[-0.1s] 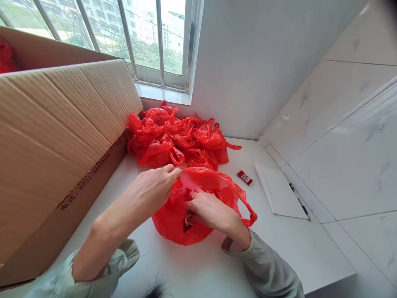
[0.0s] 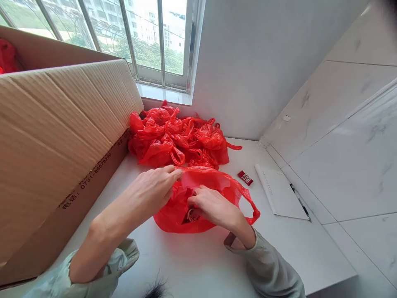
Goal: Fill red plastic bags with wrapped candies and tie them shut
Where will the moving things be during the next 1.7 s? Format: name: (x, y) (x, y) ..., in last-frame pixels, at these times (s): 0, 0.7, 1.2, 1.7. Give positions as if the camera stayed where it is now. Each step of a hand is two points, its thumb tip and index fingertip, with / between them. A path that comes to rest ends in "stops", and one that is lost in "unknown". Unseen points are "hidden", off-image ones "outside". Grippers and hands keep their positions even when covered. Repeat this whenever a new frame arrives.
dark red candy packet: (191, 215) (189, 202) (184, 218) (184, 218)
left hand: (166, 183)/(174, 190) (161, 185)/(169, 162) (174, 173)/(165, 183) (172, 191)/(181, 195)
right hand: (196, 208)/(199, 214) (200, 199)/(187, 197) (198, 191)/(191, 193) (224, 189)/(212, 180)

